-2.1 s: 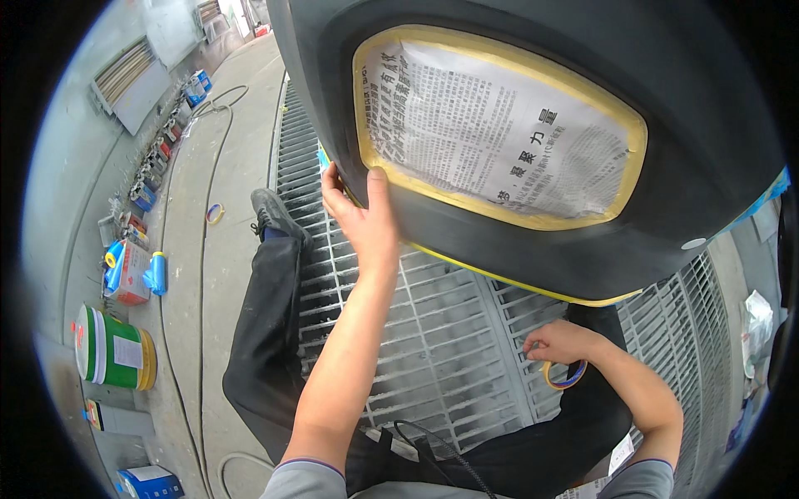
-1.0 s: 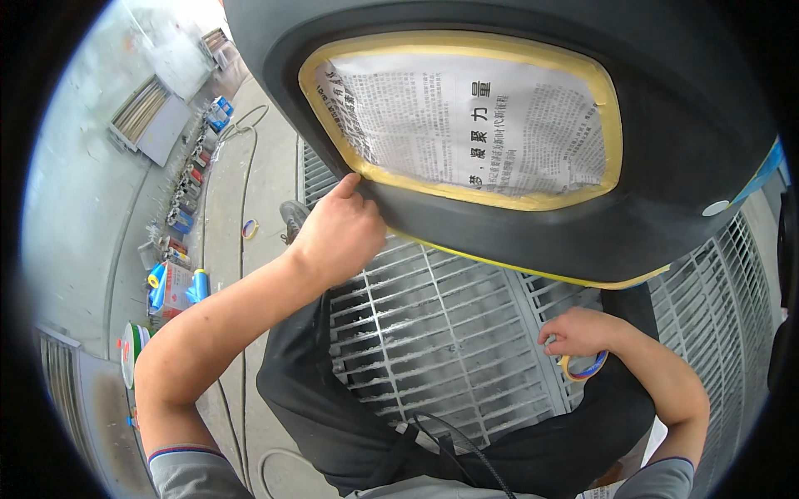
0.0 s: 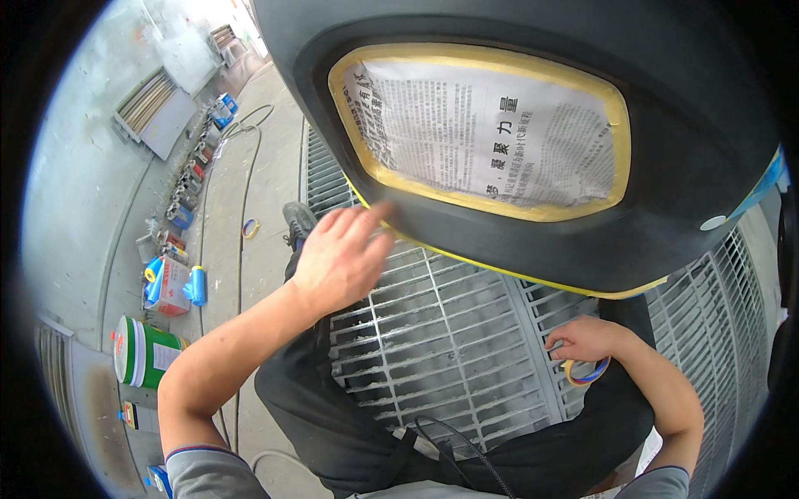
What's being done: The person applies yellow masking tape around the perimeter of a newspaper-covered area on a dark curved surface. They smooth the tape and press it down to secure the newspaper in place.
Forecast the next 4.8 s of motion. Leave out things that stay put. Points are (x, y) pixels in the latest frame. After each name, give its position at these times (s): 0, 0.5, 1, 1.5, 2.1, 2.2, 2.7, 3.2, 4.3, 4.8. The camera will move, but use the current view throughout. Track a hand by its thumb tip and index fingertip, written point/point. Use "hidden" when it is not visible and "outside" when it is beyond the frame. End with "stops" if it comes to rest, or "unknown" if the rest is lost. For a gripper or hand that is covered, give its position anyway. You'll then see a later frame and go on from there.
yellow masking tape roll: (586, 368) (584, 372) (587, 373) (576, 364) (577, 360) (575, 361) (572, 364) (581, 357) (504, 331) (494, 323)
left hand: (381, 255)/(383, 242) (380, 263)/(387, 240) (400, 251)/(405, 243) (433, 252)/(425, 240) (404, 254)/(387, 249) (396, 248)/(379, 244) (400, 262)/(391, 256) (442, 276)/(440, 261) (457, 311)/(460, 286) (470, 325)/(458, 307)
right hand: (553, 359)/(549, 349) (552, 364)/(548, 352) (555, 366)/(552, 353) (544, 356)/(542, 345) (546, 351)/(543, 340) (545, 351)/(543, 342) (545, 357)/(543, 348) (552, 348)/(550, 342) (498, 357)/(490, 296) (504, 334)/(491, 308)

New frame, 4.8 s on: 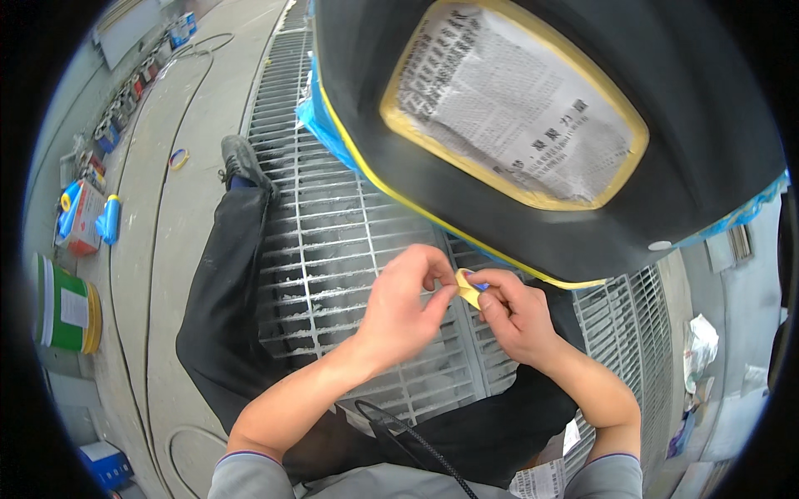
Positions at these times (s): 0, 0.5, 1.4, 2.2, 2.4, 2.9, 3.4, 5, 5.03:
yellow masking tape roll: (474, 289) (500, 292) (426, 247) (407, 194) (409, 196) (405, 194) (404, 197) (532, 339) (532, 339)
short strip of yellow masking tape: hidden (459, 300) (426, 200) (392, 119) (392, 119) (392, 117) (394, 114) stops
left hand: (450, 289)/(445, 269) (422, 293)/(405, 281) (306, 168)/(289, 169) (391, 117)/(339, 79) (389, 120)/(338, 80) (389, 119)/(338, 80) (392, 111)/(338, 78) (395, 102)/(332, 64) (395, 103)/(332, 65)
right hand: (478, 302)/(470, 275) (503, 273)/(496, 268) (435, 217)/(434, 219) (415, 123)/(415, 128) (416, 124)/(416, 123) (413, 123)/(414, 123) (406, 127)/(412, 127) (509, 318)/(503, 308) (509, 318)/(504, 308)

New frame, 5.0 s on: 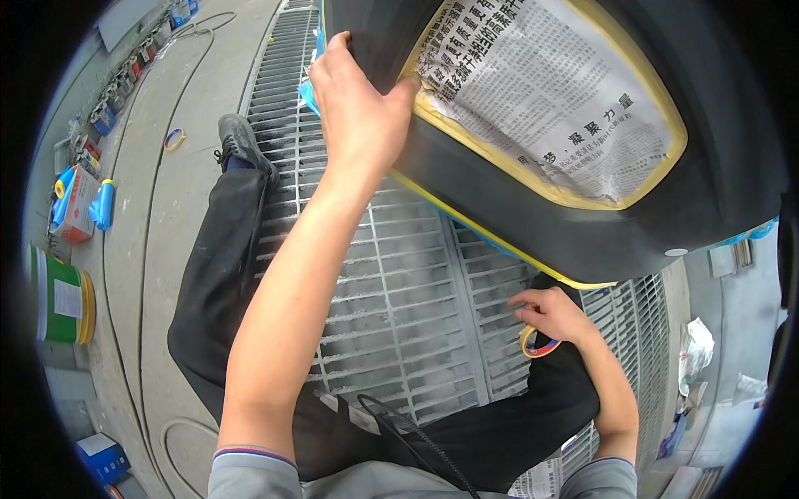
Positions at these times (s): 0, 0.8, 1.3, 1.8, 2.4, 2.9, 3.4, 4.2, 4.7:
yellow masking tape roll: (541, 339) (542, 339) (543, 339) (541, 340) (539, 340) (528, 340) stops
left hand: (410, 81)/(341, 36) (428, 90)/(341, 36) (419, 95)/(342, 39) (410, 83)/(342, 49) (417, 85)/(341, 50) (391, 76)/(337, 29) (391, 48)/outside outside outside
right hand: (518, 316)/(512, 305) (520, 317)/(513, 305) (520, 318)/(514, 305) (517, 320)/(511, 307) (511, 321)/(506, 310) (504, 327)/(498, 317) stops

